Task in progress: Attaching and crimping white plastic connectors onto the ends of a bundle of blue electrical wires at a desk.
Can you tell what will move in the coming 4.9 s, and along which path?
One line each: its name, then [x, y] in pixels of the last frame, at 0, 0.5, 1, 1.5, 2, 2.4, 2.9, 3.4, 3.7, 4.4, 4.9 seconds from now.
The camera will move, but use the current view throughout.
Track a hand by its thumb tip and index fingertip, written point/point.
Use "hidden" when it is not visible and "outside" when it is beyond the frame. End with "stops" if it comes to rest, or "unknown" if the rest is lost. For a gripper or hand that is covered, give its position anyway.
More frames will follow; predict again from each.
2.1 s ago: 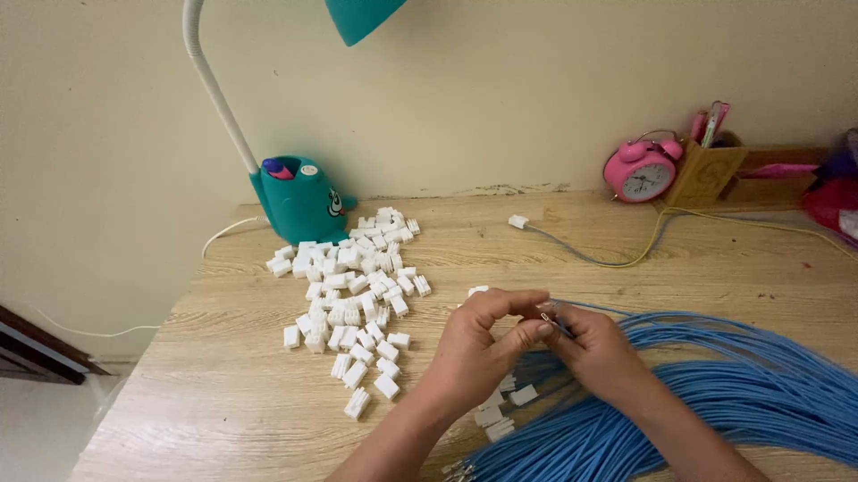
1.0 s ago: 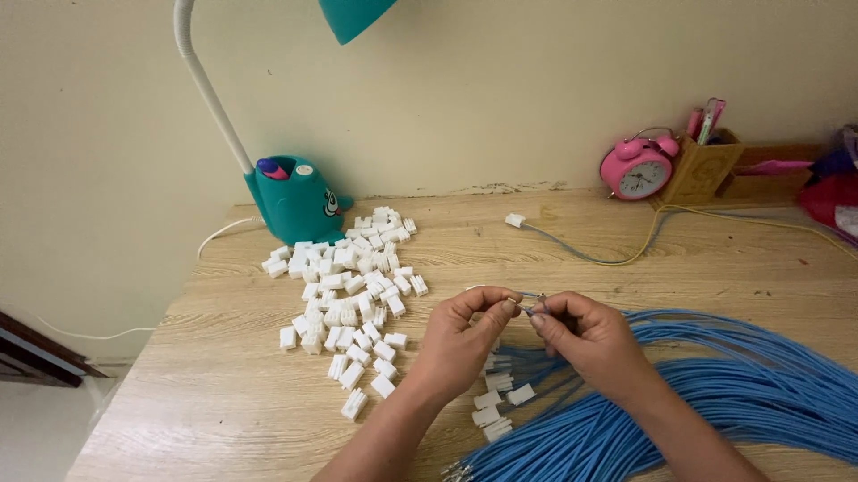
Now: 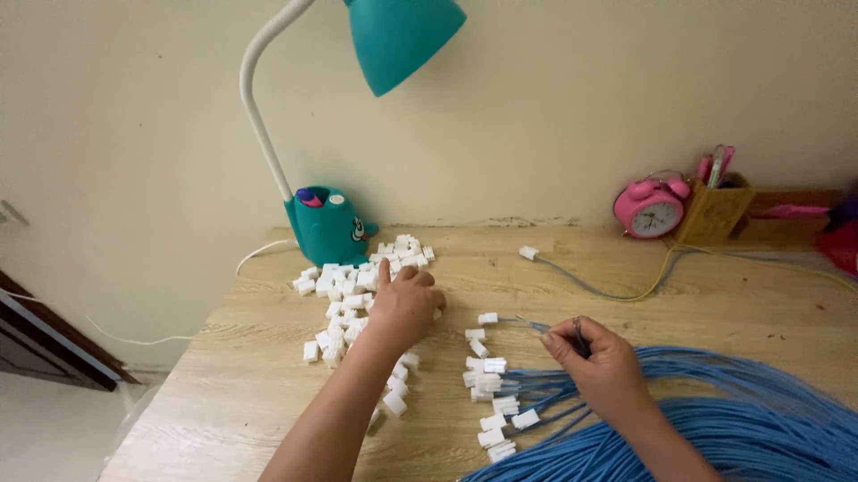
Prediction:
white plastic connector: hidden [471, 304] [469, 315] [495, 333] [496, 331] [495, 332] [496, 334] [496, 336] [495, 334] [508, 344] [516, 349]
single blue wire: [542, 331] [542, 326] [538, 327] [530, 340] [529, 339] [528, 340] [528, 342] [528, 346] [525, 342] [528, 353] [533, 353]
left hand: [433, 315]/[442, 311] [474, 317]/[469, 297] [472, 320]/[474, 300] [500, 346]/[499, 318] [497, 346]/[500, 323] [500, 347]/[504, 321] [495, 344]/[502, 324] [496, 346]/[505, 325] [493, 342]/[506, 323] [503, 350]/[515, 334] [510, 354]/[515, 338]
right hand: [548, 338]/[550, 347] [552, 338]/[549, 335] [551, 341]/[548, 337] [539, 348]/[535, 347] [540, 349]/[536, 345] [540, 350]/[537, 343] [539, 353]/[537, 351] [538, 355]/[536, 356] [537, 353]/[532, 346] [536, 361]/[531, 353] [535, 357]/[533, 356]

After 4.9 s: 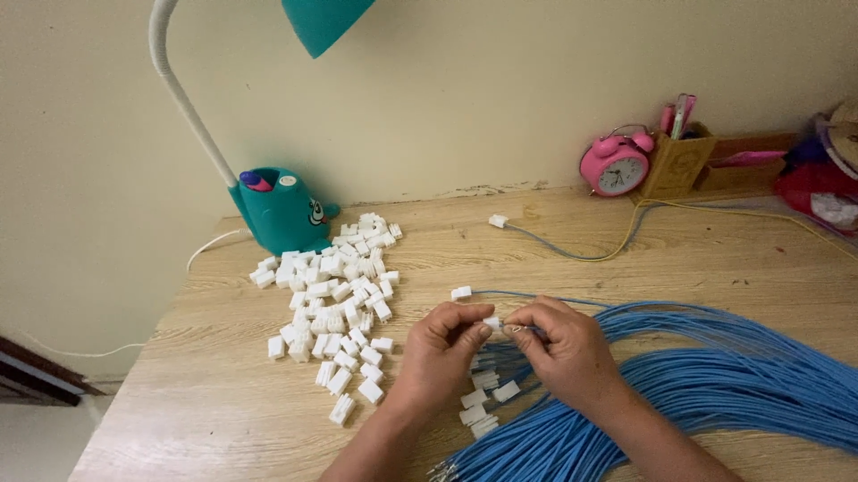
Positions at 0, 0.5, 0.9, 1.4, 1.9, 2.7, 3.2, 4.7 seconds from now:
white plastic connector: [492, 324] [466, 332] [466, 332] [466, 332] hidden hidden hidden hidden
white plastic connector: hidden hidden hidden hidden [467, 317] [471, 318] [483, 330] [474, 315]
single blue wire: hidden [539, 302] [532, 297] [507, 315] [502, 317] [504, 319] [501, 324] [504, 327]
left hand: [487, 329]/[491, 312] [453, 312]/[455, 292] [391, 351]/[393, 328] [439, 313]/[435, 305] [481, 333]/[470, 312] [478, 325]/[479, 302] [483, 323]/[487, 323] [469, 321]/[477, 302]
right hand: [512, 330]/[510, 329] [536, 306]/[520, 292] [530, 314]/[536, 301] [511, 326]/[505, 316] [512, 324]/[502, 315] [513, 322]/[509, 317] [508, 326]/[507, 320] [512, 328]/[512, 330]

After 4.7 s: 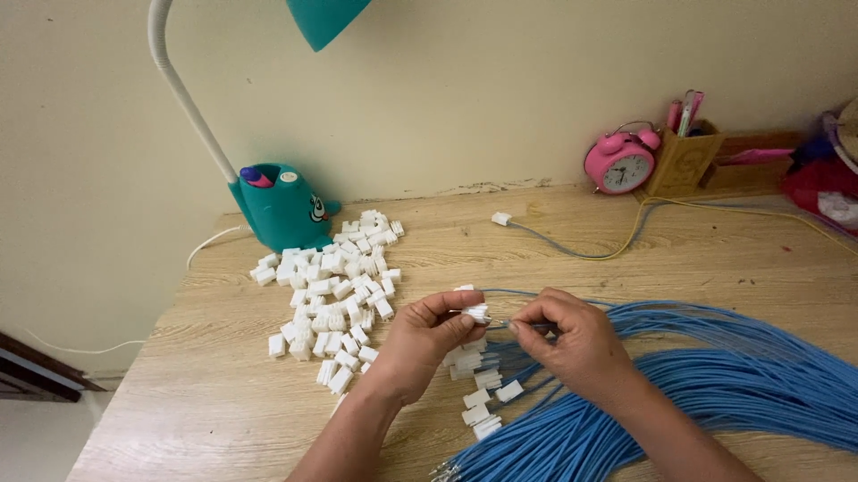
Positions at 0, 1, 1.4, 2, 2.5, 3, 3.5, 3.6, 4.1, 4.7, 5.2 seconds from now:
white plastic connector: [476, 313] [477, 319] [485, 322] [467, 301] [442, 310] hidden hidden hidden hidden hidden hidden
bunch of blue wires with white connectors: [633, 319] [633, 319] [633, 319] [633, 319] [628, 328] [623, 295] stops
blue wire with white connector: hidden hidden hidden [509, 405] [509, 405] [509, 405] [518, 331] [523, 309] [535, 311] stops
left hand: [472, 319]/[480, 300] [480, 329]/[485, 305] [489, 333]/[490, 314] [462, 311]/[468, 295] [418, 288]/[429, 273] [413, 289]/[424, 275] [413, 295]/[423, 283] [413, 299]/[427, 286] [423, 302]/[435, 290] [433, 306]/[447, 298] [439, 311]/[453, 304]
right hand: [515, 327]/[515, 329] [516, 333]/[517, 339] [510, 332]/[512, 335] [521, 317]/[515, 306] [546, 374]/[536, 359] [544, 303]/[541, 291] [536, 332]/[547, 330] [534, 305]/[551, 303] [513, 453]/[506, 422] outside outside/[553, 463]

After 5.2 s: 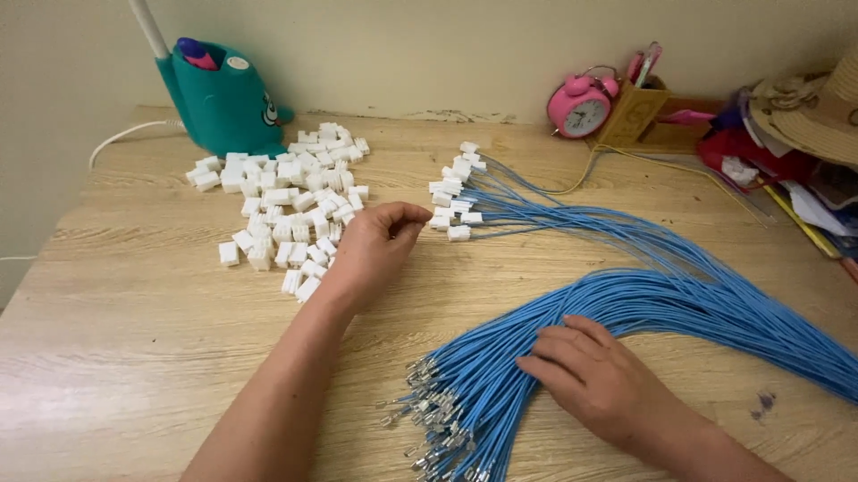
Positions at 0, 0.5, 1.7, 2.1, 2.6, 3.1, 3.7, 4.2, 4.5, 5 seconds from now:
handful of blue wires with metal terminals: [534, 375] [537, 410] [572, 411] [578, 416] [582, 417] [627, 383] [470, 239] [467, 211] [623, 74] [530, 152]
left hand: [418, 223]/[430, 218] [421, 229]/[431, 225] [421, 236]/[434, 234] [421, 237]/[436, 235] [424, 236]/[437, 236] [452, 233]/[458, 231] [407, 167]/[457, 166] [409, 160]/[432, 148] [417, 177]/[429, 168] [619, 285]/[612, 271]
right hand: [550, 373]/[521, 356] [548, 390]/[534, 396] [538, 424]/[564, 437] [545, 439]/[575, 452] [549, 442]/[574, 449] [587, 386]/[572, 376] [460, 262]/[466, 263] [444, 224]/[471, 237] [635, 115]/[637, 61] [539, 173]/[544, 169]

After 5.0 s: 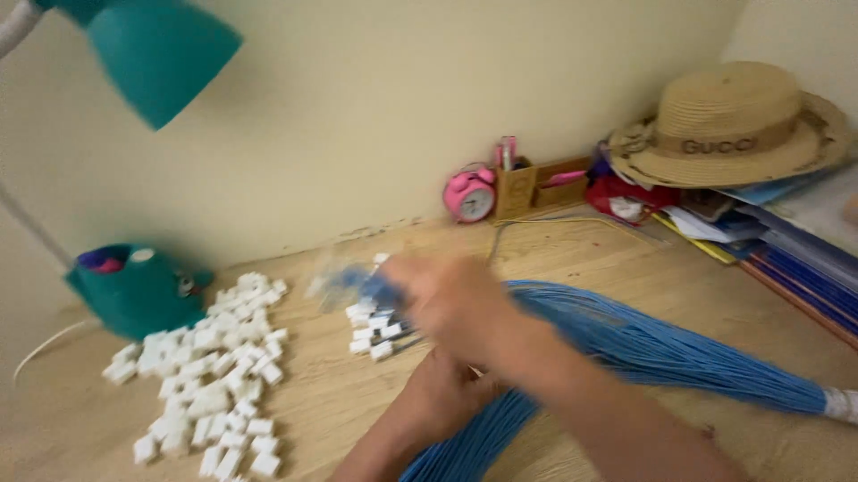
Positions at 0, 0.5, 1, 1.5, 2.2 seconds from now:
handful of blue wires with metal terminals: [378, 288] [423, 226] [565, 77] [399, 353] [385, 334]
left hand: [512, 372]/[508, 356] outside/[540, 453] [574, 416]/[567, 353] [420, 388]/[418, 387] [349, 344]/[351, 330]
right hand: [392, 303]/[397, 297] [440, 242]/[429, 226] [556, 98]/[574, 82] [409, 361]/[385, 347] [381, 345]/[389, 358]

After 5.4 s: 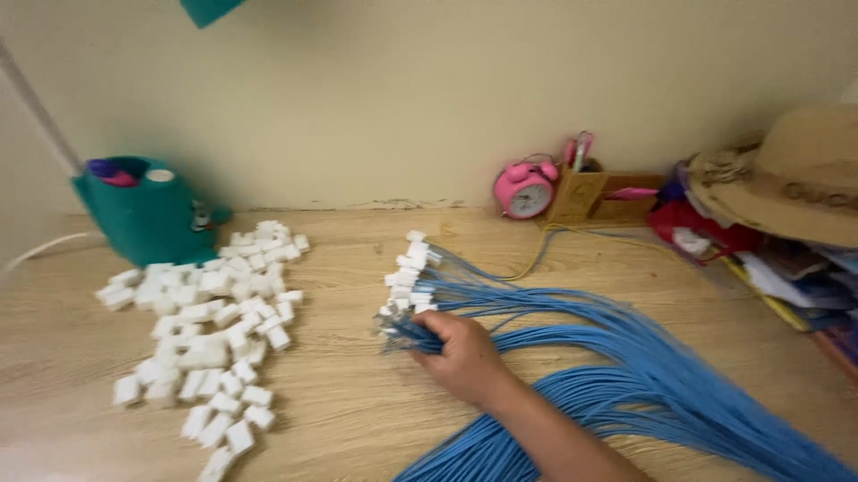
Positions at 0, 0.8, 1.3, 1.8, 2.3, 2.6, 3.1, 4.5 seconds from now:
white plastic connector: hidden hidden hidden [373, 319] [371, 314] [370, 314] [374, 323] [393, 325]
handful of blue wires with metal terminals: [420, 336] [424, 335] [436, 318] [452, 311] [448, 314] [447, 314] [438, 321] [434, 334]
left hand: [109, 340]/[150, 343] [283, 317]/[275, 316] [335, 309]/[330, 282] [369, 328]/[373, 302] [365, 326]/[370, 302] [362, 321]/[371, 303] [364, 324]/[378, 307] [383, 325]/[387, 319]
right hand: [412, 350]/[408, 325] [416, 352]/[414, 326] [420, 332]/[416, 318] [421, 316]/[424, 313] [421, 319]/[423, 316] [419, 321]/[421, 314] [417, 337]/[415, 327] [422, 346]/[421, 338]

